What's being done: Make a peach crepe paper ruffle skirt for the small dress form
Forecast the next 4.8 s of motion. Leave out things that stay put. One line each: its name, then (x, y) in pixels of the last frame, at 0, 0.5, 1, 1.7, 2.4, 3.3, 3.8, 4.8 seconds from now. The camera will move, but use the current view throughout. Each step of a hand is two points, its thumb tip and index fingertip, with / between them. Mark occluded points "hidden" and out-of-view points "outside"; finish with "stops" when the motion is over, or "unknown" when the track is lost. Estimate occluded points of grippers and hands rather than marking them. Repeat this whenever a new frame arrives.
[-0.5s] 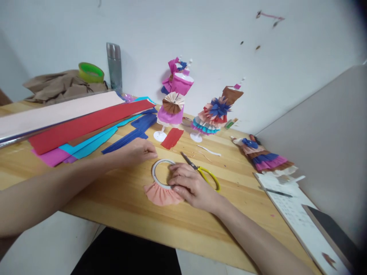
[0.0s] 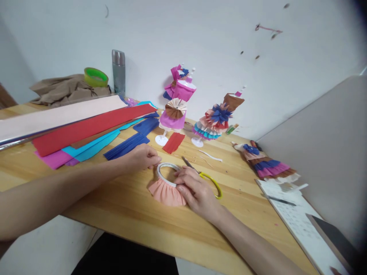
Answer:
peach crepe paper ruffle: (167, 193) (171, 183) (170, 183) (169, 184) (168, 186) (167, 178) (184, 170) (179, 183)
white tape roll: (170, 174) (176, 167) (176, 168) (175, 169) (174, 169) (175, 167) (182, 173) (170, 165)
left hand: (160, 159)/(153, 168) (170, 160)/(165, 172) (172, 168)/(161, 174) (174, 169)/(159, 175) (161, 172)/(158, 177) (163, 163)/(157, 168) (172, 156)/(166, 174) unknown
right hand: (178, 185)/(174, 187) (185, 177)/(180, 179) (184, 178)/(179, 180) (181, 180)/(177, 181) (181, 181)/(177, 182) (182, 180)/(174, 177) (198, 169)/(190, 169) (188, 187)/(180, 186)

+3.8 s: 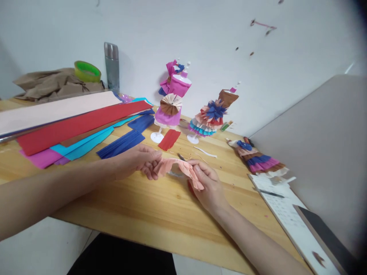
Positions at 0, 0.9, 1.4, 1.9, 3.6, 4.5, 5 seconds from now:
peach crepe paper ruffle: (179, 167) (173, 180) (167, 185) (162, 182) (165, 179) (168, 180) (166, 177)
white tape roll: (177, 170) (165, 163) (164, 161) (163, 167) (150, 160) stops
right hand: (193, 165)/(185, 166) (182, 184)/(175, 183) (173, 187)/(175, 186) (171, 186)/(171, 185) (176, 171)/(174, 173) (179, 169)/(177, 168) (184, 168)/(178, 165)

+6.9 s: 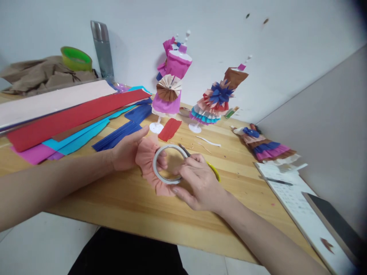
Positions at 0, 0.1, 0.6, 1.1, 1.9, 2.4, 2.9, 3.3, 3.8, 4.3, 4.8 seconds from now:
peach crepe paper ruffle: (148, 167) (149, 170) (153, 172) (160, 170) (168, 164) (171, 169) (157, 180) (149, 190) (159, 206) (162, 199) (162, 198)
white tape roll: (170, 164) (171, 166) (170, 162) (173, 158) (174, 152) (172, 157) (168, 163) (161, 170) (163, 180) (167, 174) (167, 174)
left hand: (153, 127)/(164, 159) (157, 135)/(164, 159) (160, 147)/(160, 153) (157, 141)/(154, 150) (157, 146)/(153, 143) (159, 143)/(153, 147) (150, 138)/(149, 140) (149, 141)/(149, 142) (145, 154)/(144, 156) (147, 176)/(139, 178) (149, 169)/(144, 171)
right hand: (172, 185)/(175, 180) (171, 185)/(176, 183) (172, 179)/(177, 181) (178, 170)/(180, 175) (185, 162)/(186, 168) (190, 161)/(186, 167) (175, 183)/(170, 181) (173, 189)/(157, 180) (169, 164)/(163, 160) (174, 156)/(174, 155) (173, 156)/(174, 156)

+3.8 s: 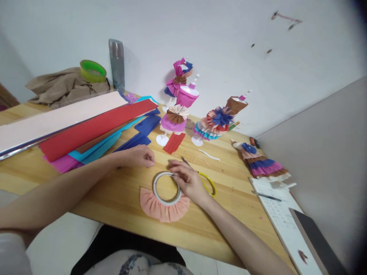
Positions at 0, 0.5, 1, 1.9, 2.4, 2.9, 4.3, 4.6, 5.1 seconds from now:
peach crepe paper ruffle: (163, 212) (167, 206) (167, 204) (168, 212) (165, 228) (160, 191) stops
white tape roll: (167, 188) (171, 183) (171, 183) (170, 189) (170, 199) (161, 172) stops
dark blue crepe paper strips: (133, 143) (133, 143) (133, 143) (133, 143) (133, 143) (133, 143) (147, 120) (149, 119) (148, 123)
left hand: (153, 166)/(153, 168) (156, 188)/(149, 189) (156, 181)/(153, 182) (166, 201)/(157, 201) (164, 201)/(163, 205) (158, 179)/(153, 183) (132, 131)/(133, 137) (141, 135)/(144, 131) (145, 130)/(145, 129)
right hand: (173, 176)/(169, 173) (179, 170)/(178, 169) (178, 170)/(179, 170) (174, 174)/(174, 174) (179, 186)/(173, 188) (178, 163)/(170, 160) (202, 162)/(198, 167) (193, 161)/(187, 166) (188, 158)/(186, 164)

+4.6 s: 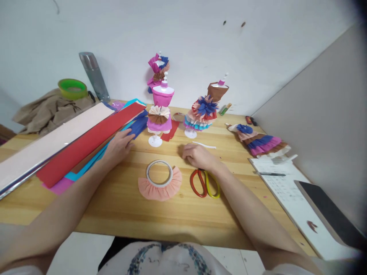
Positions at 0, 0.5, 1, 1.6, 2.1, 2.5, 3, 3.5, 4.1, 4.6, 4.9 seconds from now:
dark blue crepe paper strips: (136, 125) (136, 130) (114, 131) (112, 163) (130, 146) (132, 127) (122, 125) (121, 128) stops
dress form in pink dress with fan: (159, 115) (159, 115) (159, 115) (159, 115) (159, 115) (159, 115) (159, 115) (159, 115) (162, 118) (154, 122) (160, 116)
left hand: (133, 143)/(136, 137) (136, 137)/(136, 136) (116, 138)/(114, 130) (111, 183)/(102, 193) (127, 156)/(128, 157) (129, 135)/(128, 135) (133, 132)/(121, 125) (139, 140)/(137, 140) (158, 141)/(157, 143) (155, 144)/(152, 149) (158, 146)/(154, 151)
right hand: (189, 156)/(184, 162) (184, 154)/(183, 160) (183, 154)/(182, 159) (183, 154)/(182, 160) (184, 154)/(183, 160) (185, 154)/(183, 160) (185, 153)/(182, 159) (185, 154)/(182, 159) (184, 153)/(183, 159) (187, 154)/(183, 158) (180, 153)/(174, 155)

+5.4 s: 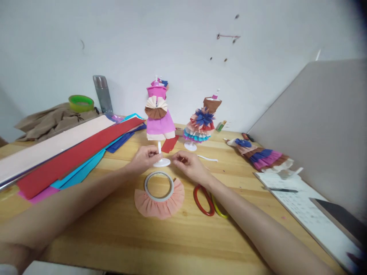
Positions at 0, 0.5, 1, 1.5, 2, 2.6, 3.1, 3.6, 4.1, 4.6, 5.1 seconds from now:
red-handled scissors: (203, 197) (203, 197) (203, 197) (203, 197) (203, 197) (203, 197) (203, 197) (203, 197) (203, 197) (200, 192) (201, 188)
dress form in pink dress with fan: (157, 112) (177, 124) (174, 128) (177, 132) (175, 132) (176, 133) (176, 131) (176, 126) (174, 124) (152, 131) (159, 133)
left hand: (163, 155)/(157, 161) (174, 170)/(168, 175) (173, 170)/(167, 175) (174, 175)/(169, 179) (175, 174)/(168, 177) (175, 174)/(165, 178) (174, 173)/(169, 176) (176, 177)/(174, 182) (173, 173)/(175, 180) (155, 174)/(160, 181) (156, 185)/(163, 176)
right hand: (174, 161)/(171, 161) (181, 154)/(181, 155) (187, 149)/(183, 155) (185, 147)/(189, 161) (185, 153)/(190, 163) (180, 155)/(186, 165) (190, 152)/(186, 165) (190, 152)/(186, 165) (194, 149)/(189, 162) (194, 192)/(196, 184) (208, 192)/(201, 184)

